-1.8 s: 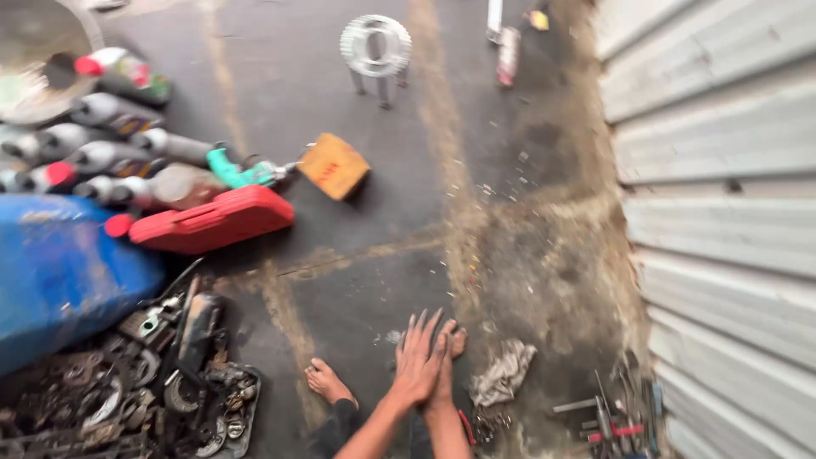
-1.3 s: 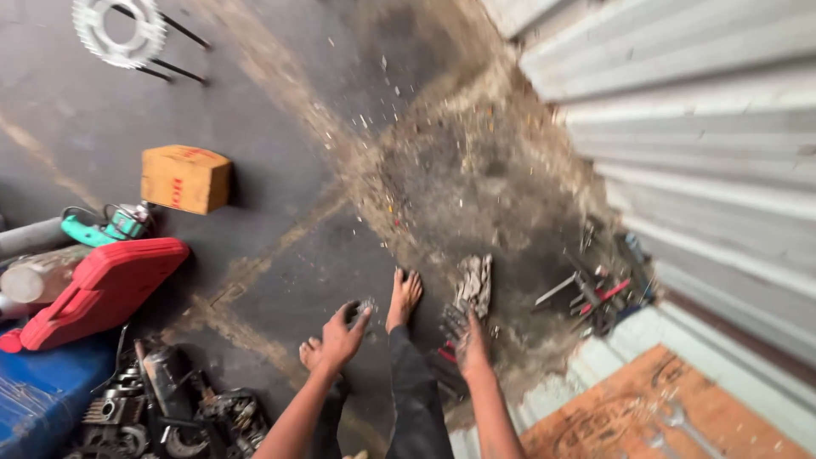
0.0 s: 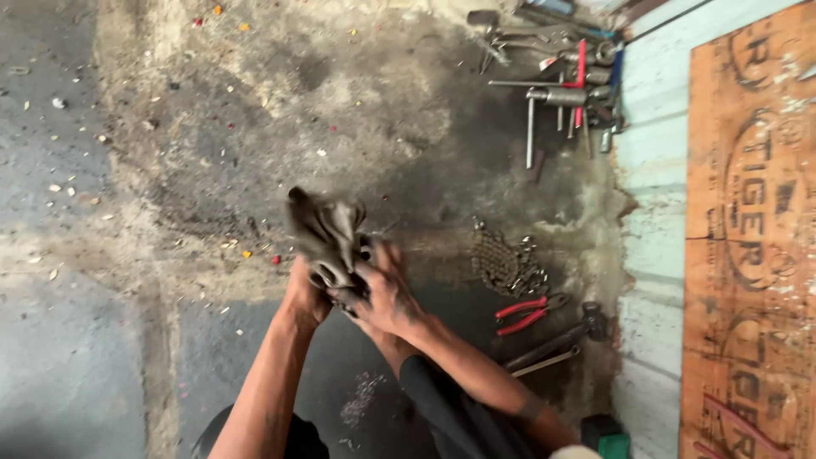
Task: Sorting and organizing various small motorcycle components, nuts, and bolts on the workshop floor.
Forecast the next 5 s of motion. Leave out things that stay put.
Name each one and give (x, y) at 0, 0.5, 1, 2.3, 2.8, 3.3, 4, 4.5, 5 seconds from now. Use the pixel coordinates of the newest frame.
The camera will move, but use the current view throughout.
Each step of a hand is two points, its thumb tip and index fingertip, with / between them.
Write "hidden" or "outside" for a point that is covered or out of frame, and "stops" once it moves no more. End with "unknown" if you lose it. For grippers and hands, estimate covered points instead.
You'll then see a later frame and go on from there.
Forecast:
dirty grey cloth rag: (328, 238) (400, 233) (318, 218) (144, 453) (299, 389) (434, 334) (259, 381) outside (385, 185)
left hand: (319, 235)/(339, 232) (393, 229)/(385, 211) (132, 303)/(143, 299) outside outside outside outside outside (396, 262)/(356, 232)
right hand: (334, 291)/(341, 249) (412, 242)/(435, 216) (323, 256)/(337, 220) (142, 442)/outside unknown

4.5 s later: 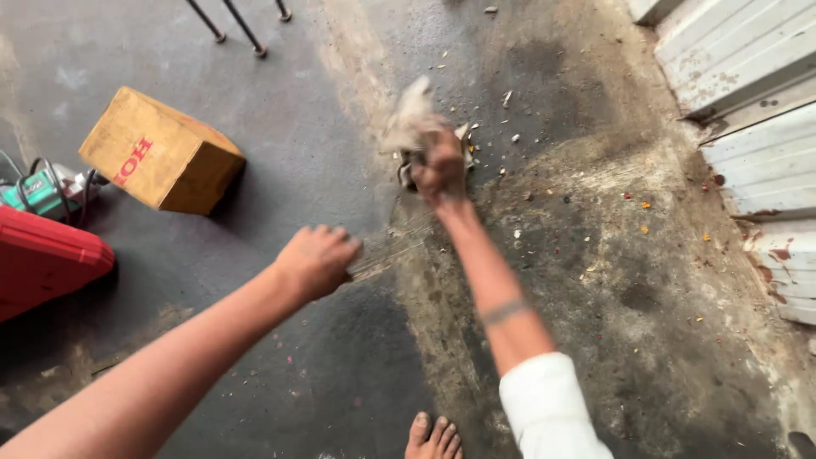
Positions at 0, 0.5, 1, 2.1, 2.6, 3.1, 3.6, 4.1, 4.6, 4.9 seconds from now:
dirty grey cloth rag: (421, 131) (624, 344) (465, 189) (635, 341) (729, 291) (736, 309) (560, 200) (370, 298) stops
red plastic tool case: (46, 261) (46, 261) (46, 261) (46, 261) (46, 261) (46, 261) (46, 261) (46, 261) (46, 261) (19, 246)
left hand: (356, 285)/(360, 255) (615, 376)/(599, 333) (486, 208)/(489, 190) (619, 329)/(619, 309) (558, 308)/(554, 285) (457, 283)/(455, 259) (381, 248)/(382, 206) (191, 191)/(107, 94) (167, 234)/(78, 133) outside
right hand: (409, 147)/(413, 140) (647, 413)/(664, 395) outside (704, 402)/(723, 387) (727, 248)/(769, 250) (720, 274)/(762, 300) (556, 228)/(589, 213) (429, 304)/(402, 297) (316, 233)/(308, 204) (241, 254)/(231, 230)

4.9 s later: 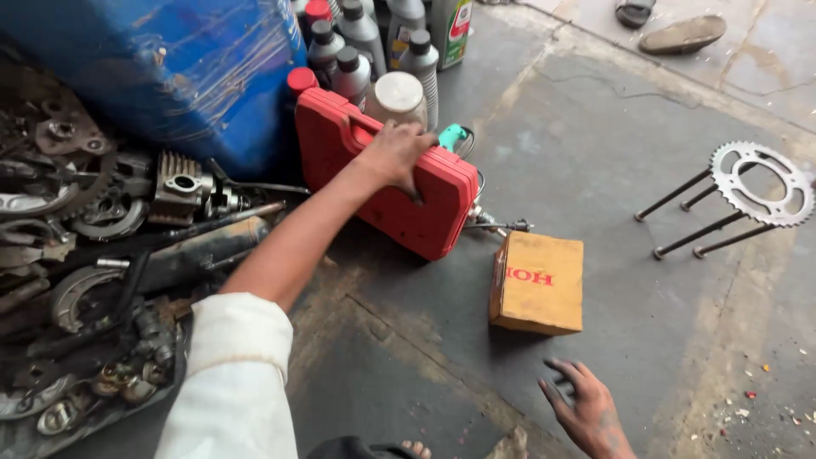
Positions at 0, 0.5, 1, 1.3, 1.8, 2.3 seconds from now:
red plastic tool case: (385, 175) (345, 214) outside outside outside outside
left hand: (417, 211)/(433, 147) (364, 239)/(382, 214) outside outside outside outside
right hand: (538, 385)/(545, 360) (525, 423)/(525, 396) outside outside outside outside

